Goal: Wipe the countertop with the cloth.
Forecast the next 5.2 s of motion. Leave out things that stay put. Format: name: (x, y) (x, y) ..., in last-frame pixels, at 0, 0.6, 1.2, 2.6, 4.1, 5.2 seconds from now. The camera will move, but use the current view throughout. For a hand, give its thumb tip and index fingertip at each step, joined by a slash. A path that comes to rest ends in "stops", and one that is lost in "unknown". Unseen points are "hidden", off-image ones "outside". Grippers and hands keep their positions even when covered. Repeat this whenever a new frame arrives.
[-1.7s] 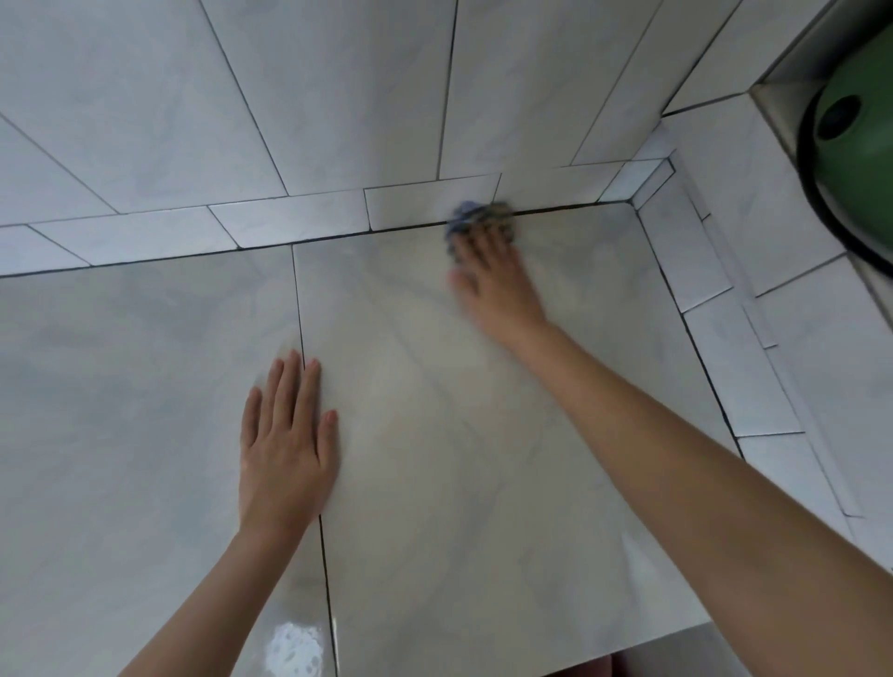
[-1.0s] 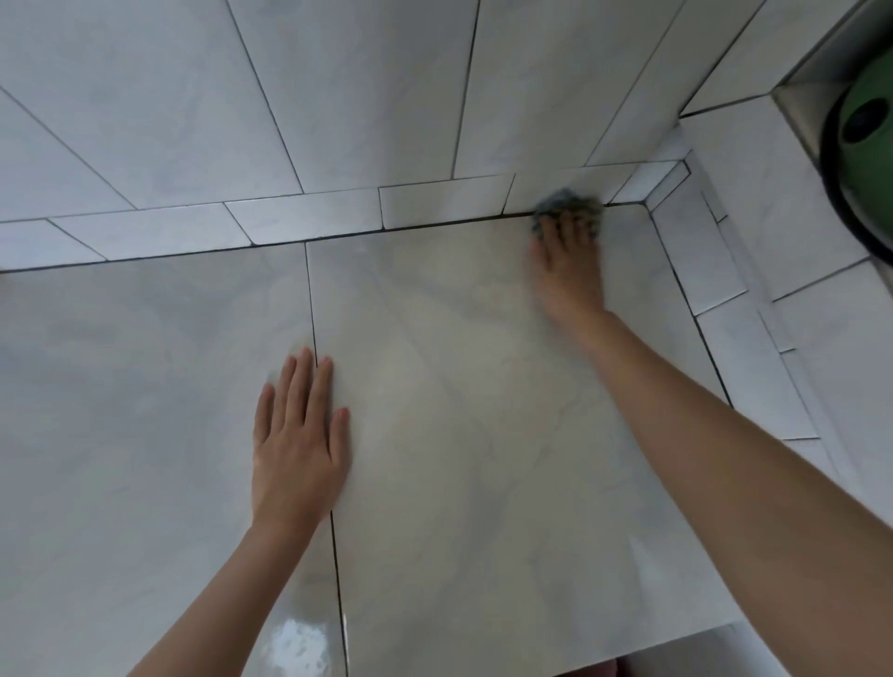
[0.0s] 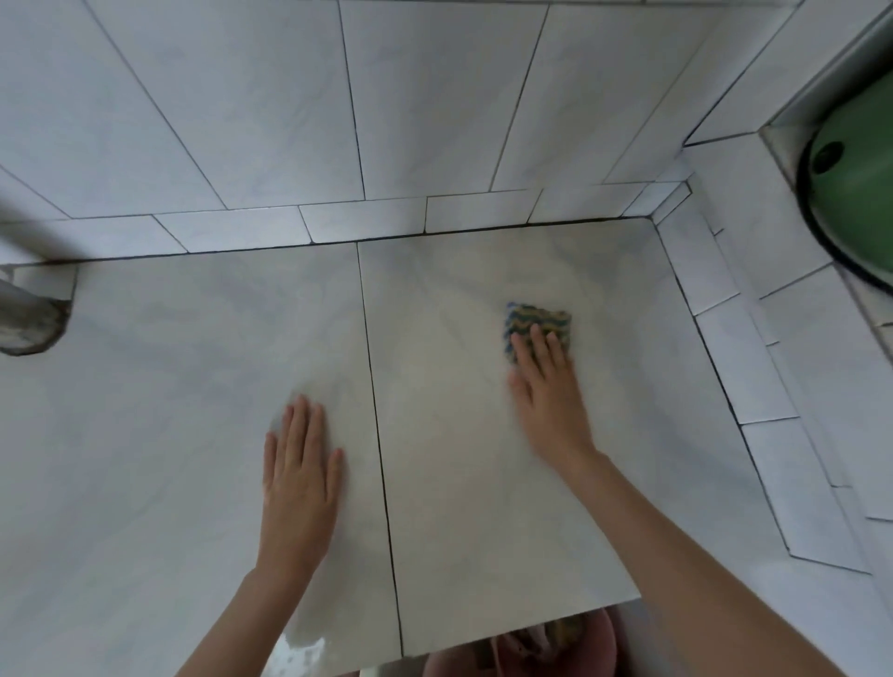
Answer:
blue and yellow zigzag cloth: (537, 331) (635, 373) (513, 416) (576, 312) (418, 270) (380, 485)
left hand: (337, 448)/(314, 406) (343, 485)/(322, 433) (340, 485)/(322, 434) (337, 486)/(317, 437) (337, 485)/(319, 437) (273, 575)/(267, 517)
right hand: (511, 371)/(517, 338) (612, 409)/(617, 385) (508, 455)/(502, 419) (573, 319)/(582, 286) (405, 283)/(418, 246) (363, 519)/(363, 467)

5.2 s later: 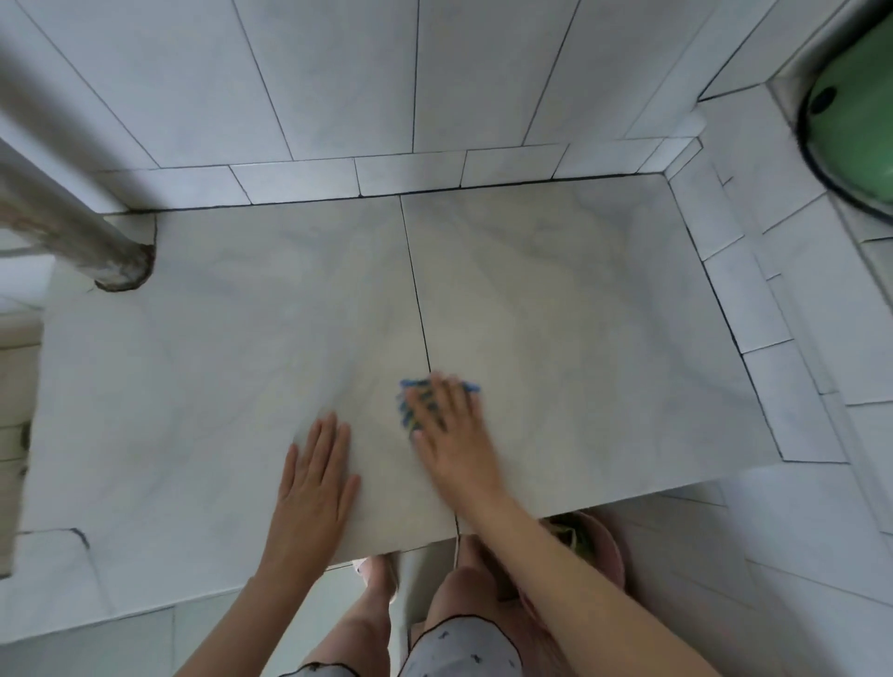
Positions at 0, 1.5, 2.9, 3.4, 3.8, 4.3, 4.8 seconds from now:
blue and yellow zigzag cloth: (433, 401) (725, 428) (579, 395) (604, 347) (475, 329) (462, 307) (242, 457)
left hand: (351, 466)/(338, 427) (418, 485)/(397, 435) (375, 468)/(355, 421) (315, 460)/(290, 414) (290, 454)/(264, 411) (211, 462)/(176, 423) (160, 473)/(125, 435)
right hand: (420, 428)/(417, 387) (714, 465)/(711, 447) (556, 411)/(569, 375) (591, 373)/(593, 364) (458, 353)/(464, 325) (442, 324)/(449, 293) (240, 492)/(220, 458)

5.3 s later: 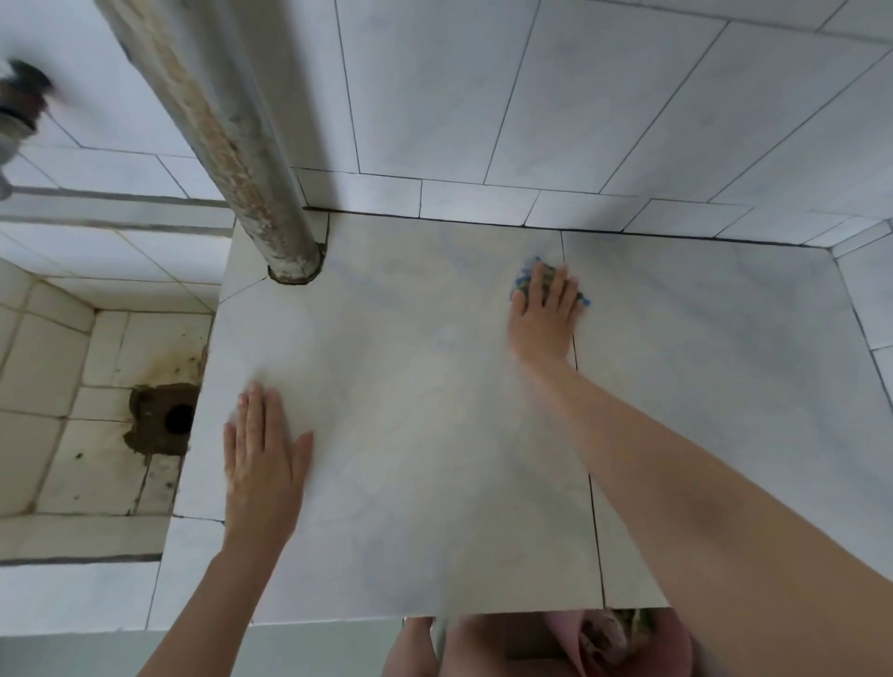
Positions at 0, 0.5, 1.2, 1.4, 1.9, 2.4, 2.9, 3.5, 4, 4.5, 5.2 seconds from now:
blue and yellow zigzag cloth: (544, 285) (478, 295) (470, 237) (400, 234) (358, 233) (559, 243) (417, 339) (425, 261) (333, 431) (362, 386) (446, 371)
left hand: (308, 429)/(267, 393) (304, 429)/(266, 395) (303, 430)/(266, 392) (301, 429)/(265, 392) (301, 429)/(266, 391) (305, 432)/(266, 393) (302, 431)/(264, 392) (295, 434)/(262, 392) (259, 501)/(224, 460) (264, 503)/(229, 466) (288, 536)/(251, 493)
right hand: (523, 292)/(543, 261) (463, 316)/(462, 297) (441, 247)/(462, 221) (382, 251)/(380, 220) (350, 255)/(338, 223) (543, 263)/(547, 232) (403, 366)/(397, 345) (408, 283)/(402, 249) (349, 458)/(324, 437) (359, 421)/(350, 391) (436, 400)/(428, 372)

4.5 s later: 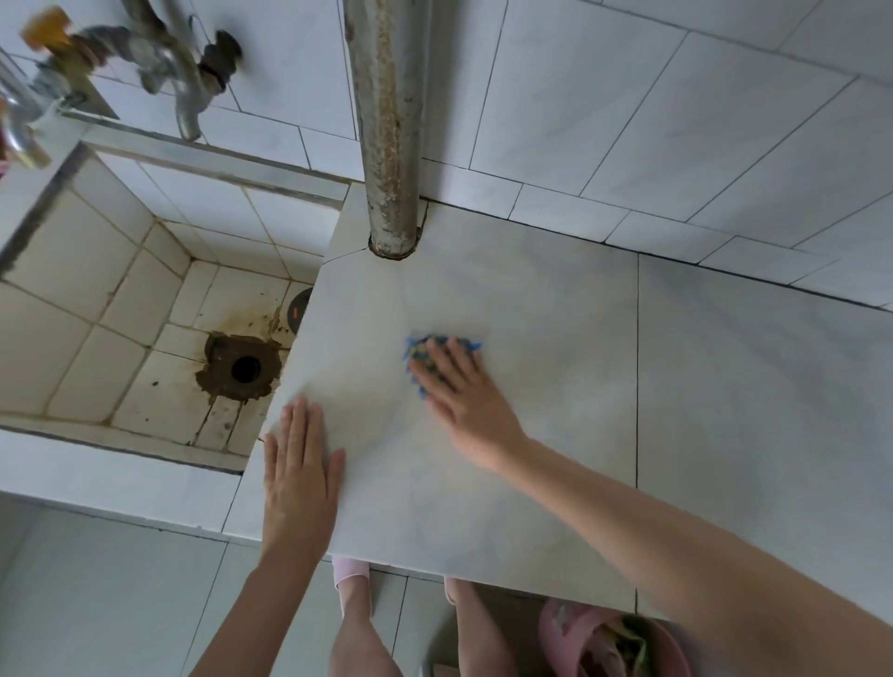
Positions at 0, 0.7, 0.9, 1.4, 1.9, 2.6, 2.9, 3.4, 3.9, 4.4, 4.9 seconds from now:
blue and yellow zigzag cloth: (437, 359) (514, 360) (437, 474) (550, 409) (670, 520) (667, 578) (568, 562) (606, 434) (374, 451) (524, 397) (341, 452)
left hand: (339, 443)/(310, 407) (355, 478)/(326, 434) (353, 479)/(325, 435) (359, 480)/(327, 438) (357, 485)/(328, 438) (366, 503)/(337, 454) (366, 503)/(337, 454) (355, 486)/(333, 434) (277, 490)/(245, 447) (204, 491)/(159, 453) (226, 488)/(180, 454)
right hand: (430, 389)/(422, 363) (502, 385)/(495, 359) (446, 515)/(419, 485) (533, 430)/(530, 398) (646, 547)/(652, 511) (640, 604)/(647, 569) (523, 591)/(547, 540) (581, 454)/(589, 419) (353, 495)/(351, 449) (506, 419)/(511, 384) (336, 491)/(324, 450)

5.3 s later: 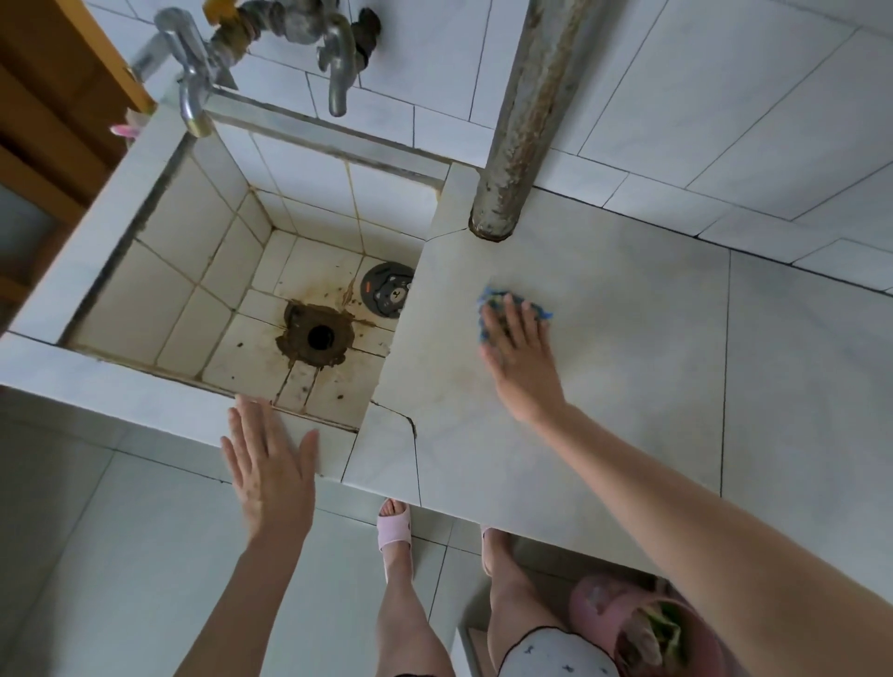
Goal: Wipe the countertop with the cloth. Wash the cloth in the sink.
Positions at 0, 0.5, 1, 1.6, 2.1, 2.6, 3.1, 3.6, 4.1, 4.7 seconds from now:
blue and yellow zigzag cloth: (509, 314) (446, 263) (447, 191) (416, 327) (450, 450) (322, 453) (315, 361) (221, 293) (195, 192) (205, 175)
chrome faucet lever handle: (149, 59) (149, 59) (149, 59) (149, 59) (149, 59) (149, 59) (149, 59) (149, 59) (165, 56) (184, 68)
left hand: (311, 427)/(256, 402) (277, 406)/(216, 392) (279, 395)/(218, 383) (281, 402)/(222, 380) (279, 432)/(233, 397) (255, 434)/(233, 393) (265, 372)/(268, 337) (203, 272)/(203, 257) (172, 170)/(186, 172) (183, 149)/(192, 147)
right hand: (485, 338)/(488, 312) (431, 287)/(431, 253) (410, 196)/(449, 171) (393, 356)/(405, 315) (439, 484)/(435, 454) (343, 501)/(305, 468) (322, 353)/(319, 347) (242, 271)/(227, 266) (134, 68)/(187, 41) (150, 83)/(186, 31)

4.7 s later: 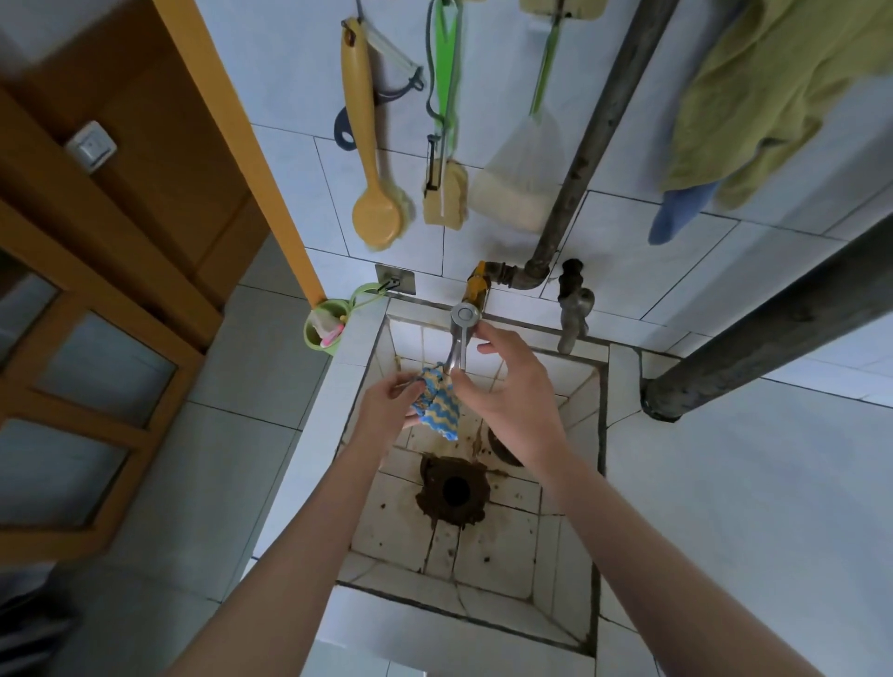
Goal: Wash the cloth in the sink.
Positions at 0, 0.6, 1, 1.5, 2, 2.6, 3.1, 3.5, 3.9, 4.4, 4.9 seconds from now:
blue and yellow zigzag cloth: (437, 403) (437, 402) (440, 406) (435, 414) (457, 411) (448, 420) (454, 414) (471, 400) (455, 403) (430, 391) (426, 389)
left hand: (420, 384)/(424, 378) (419, 381)/(423, 376) (421, 386)/(425, 379) (415, 391)/(424, 385) (430, 393)/(443, 389) (425, 405)/(434, 399) (429, 403)/(436, 395) (442, 385)/(451, 384) (438, 401)/(435, 380) (407, 390)/(405, 373) (405, 389)/(402, 372)
right hand: (451, 370)/(471, 321) (464, 372)/(473, 319) (492, 405)/(485, 374) (456, 407)/(452, 396) (472, 391)/(471, 389) (463, 405)/(461, 401) (471, 400)/(470, 397) (493, 388)/(493, 384) (471, 386)/(471, 382) (449, 392)/(453, 384) (448, 386)/(450, 377)

